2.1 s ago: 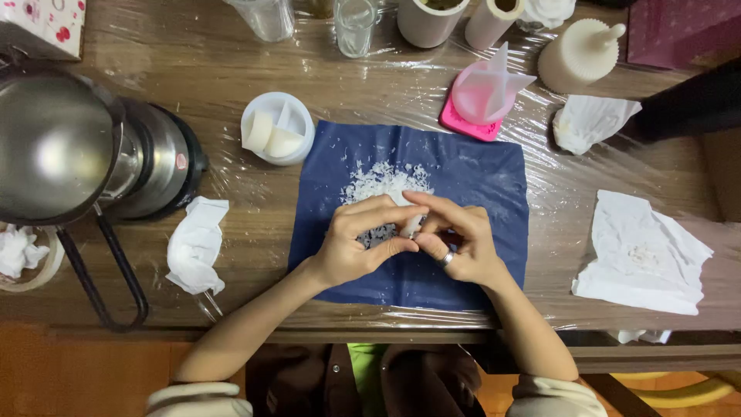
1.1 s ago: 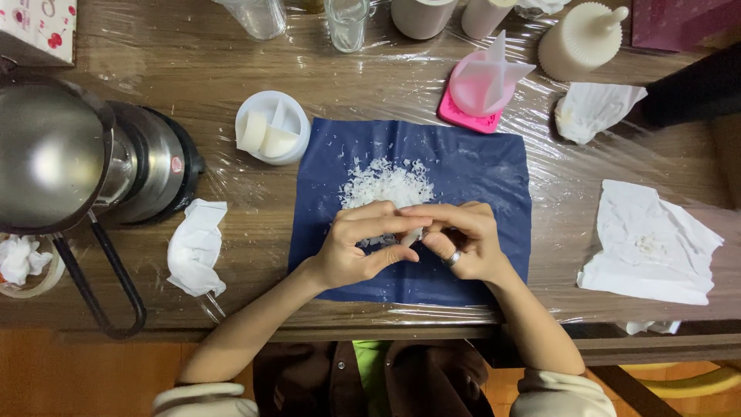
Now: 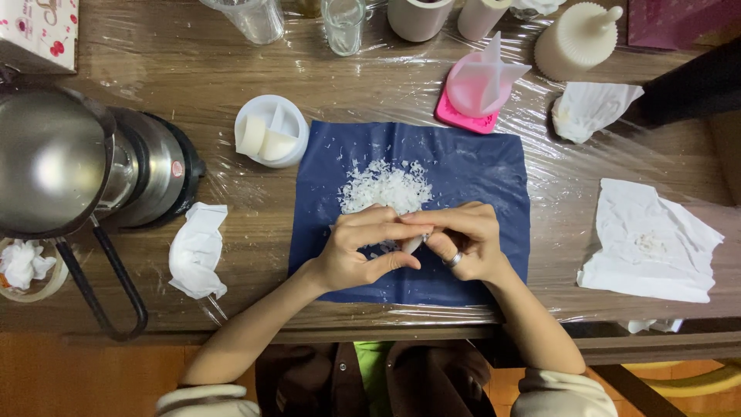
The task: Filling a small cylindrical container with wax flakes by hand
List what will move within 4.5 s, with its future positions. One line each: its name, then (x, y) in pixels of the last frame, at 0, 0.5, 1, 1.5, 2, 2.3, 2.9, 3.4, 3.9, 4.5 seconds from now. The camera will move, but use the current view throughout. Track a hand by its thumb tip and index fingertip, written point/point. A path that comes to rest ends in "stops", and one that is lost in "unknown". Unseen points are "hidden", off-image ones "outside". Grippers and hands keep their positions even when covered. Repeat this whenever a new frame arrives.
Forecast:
right hand: (418, 237)/(395, 215) (411, 254)/(397, 215) (417, 247)/(400, 220) (412, 253)/(399, 211) (419, 244)/(399, 216) (422, 240)/(399, 211) (421, 247)/(404, 214) (413, 252)/(398, 213) (420, 241)/(401, 220) (421, 242)/(403, 218)

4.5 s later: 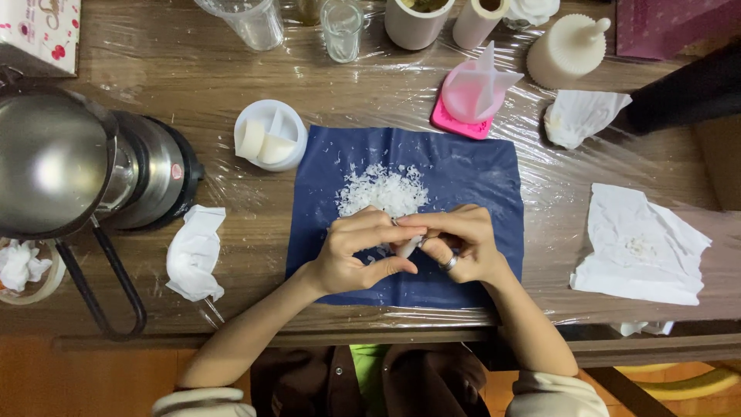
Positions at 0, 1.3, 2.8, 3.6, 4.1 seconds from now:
small white wax piece: (409, 246) (405, 240) (408, 229) (406, 232) (408, 240)
left hand: (419, 265)/(420, 233) (416, 258)/(419, 227) (410, 245)/(415, 215) (412, 247)/(418, 218) (415, 255)/(421, 226)
right hand: (418, 245)/(400, 221) (417, 246)/(400, 215) (410, 242)/(404, 201) (409, 241)/(400, 201) (422, 232)/(403, 212)

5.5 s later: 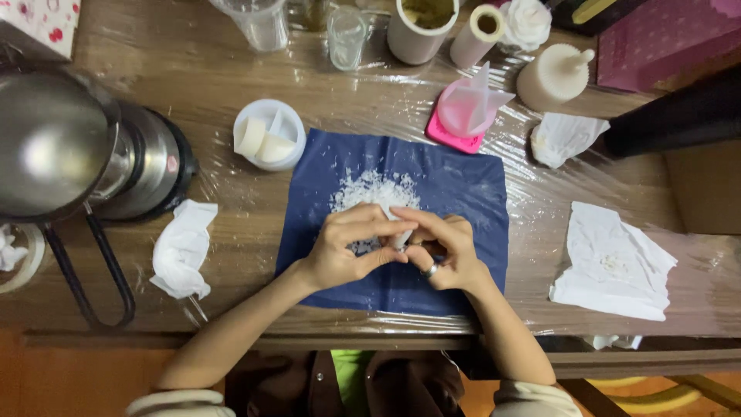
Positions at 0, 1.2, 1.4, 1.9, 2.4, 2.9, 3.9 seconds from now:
left hand: (410, 256)/(413, 227) (394, 232)/(412, 220) (398, 237)/(418, 221) (390, 230)/(415, 218) (400, 240)/(421, 220) (407, 240)/(414, 216) (412, 248)/(413, 232)
right hand: (402, 251)/(395, 211) (406, 236)/(396, 204) (416, 228)/(399, 200) (403, 240)/(397, 198) (417, 226)/(400, 204) (408, 234)/(400, 199) (412, 232)/(388, 213)

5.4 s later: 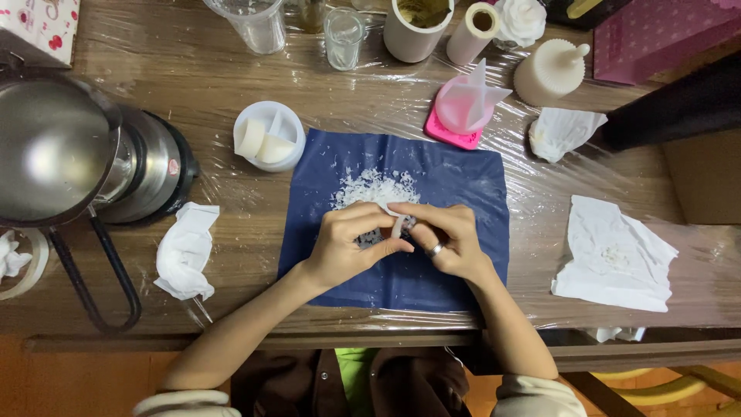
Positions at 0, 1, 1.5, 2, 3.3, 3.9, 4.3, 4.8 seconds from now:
small white wax piece: (398, 227) (398, 232) (399, 236) (394, 233) (389, 226) (393, 216) stops
left hand: (411, 239)/(404, 231) (412, 245)/(397, 240) (414, 245)/(391, 245) (412, 247)/(391, 240) (409, 244)/(393, 234) (395, 216)/(409, 206) (393, 218)/(402, 206) (388, 212)/(403, 189)
right hand: (412, 224)/(389, 204) (404, 241)/(386, 215) (405, 241)/(383, 225) (401, 244)/(383, 218) (400, 238)/(388, 212) (407, 219)/(398, 197) (406, 219)/(394, 201) (401, 221)/(396, 185)

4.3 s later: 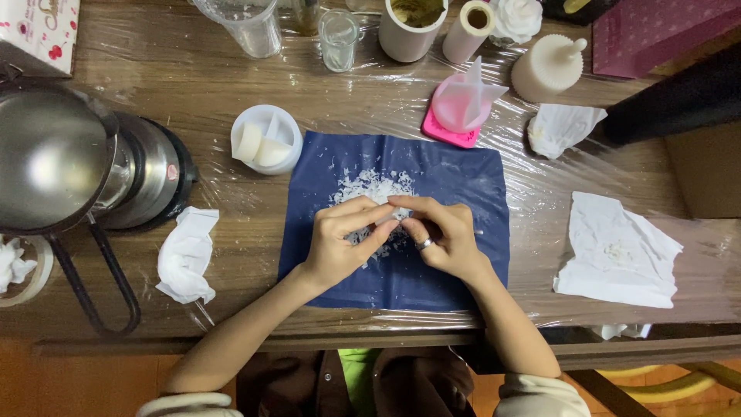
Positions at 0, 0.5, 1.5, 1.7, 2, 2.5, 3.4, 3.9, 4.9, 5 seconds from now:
small white wax piece: (391, 217) (392, 213) (391, 219) (393, 219) (385, 203) (389, 214) (390, 203) (390, 216) (387, 209) (385, 204)
left hand: (391, 219)/(399, 206) (385, 213)/(399, 190) (392, 221)/(400, 218) (394, 219)/(402, 219) (378, 202)/(398, 199) (394, 217)/(402, 206) (383, 209)/(398, 201) (399, 221)/(399, 214) (390, 212)/(404, 206) (382, 210)/(403, 187)
right hand: (404, 220)/(391, 201) (398, 221)/(393, 185) (405, 222)/(386, 208) (407, 219)/(388, 207) (403, 218)/(390, 186) (401, 221)/(388, 196) (399, 218)/(391, 187) (401, 222)/(391, 202) (411, 205)/(394, 191) (414, 206)/(405, 179)

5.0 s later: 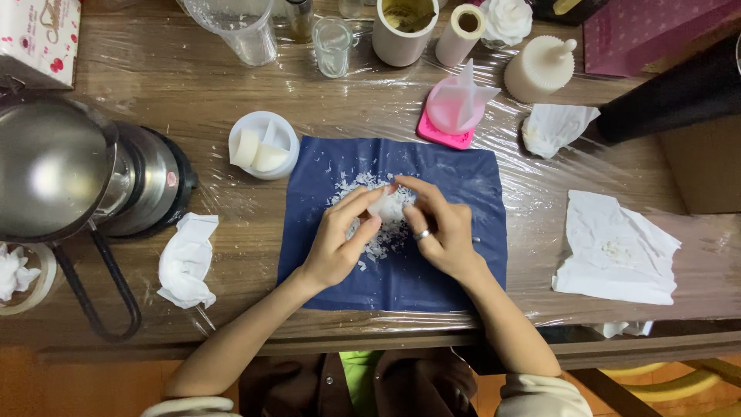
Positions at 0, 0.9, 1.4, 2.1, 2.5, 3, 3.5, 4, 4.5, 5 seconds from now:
small white wax piece: (381, 206) (386, 216) (385, 210) (388, 219) (389, 212) (397, 215) (390, 216) (383, 214) (388, 208) (395, 208)
thin metal carving tool: hidden (435, 229) (429, 228) (439, 227) (434, 227) (434, 227) (432, 229) (448, 226) (447, 219) (453, 218)
left hand: (378, 212)/(398, 189) (394, 219)/(398, 216) (385, 219)/(397, 197) (395, 222)/(396, 217) (374, 211)/(391, 210) (386, 218)/(408, 206) (380, 220)/(398, 210) (373, 219)/(387, 209) (373, 202)/(388, 207) (383, 203)/(394, 211)
right hand: (410, 208)/(400, 181) (398, 213)/(385, 204) (393, 223)/(384, 187) (400, 216)/(385, 205) (395, 222)/(383, 193) (401, 215)/(388, 194) (394, 224)/(383, 197) (405, 217)/(386, 202) (403, 208)/(392, 206) (400, 212)/(402, 223)

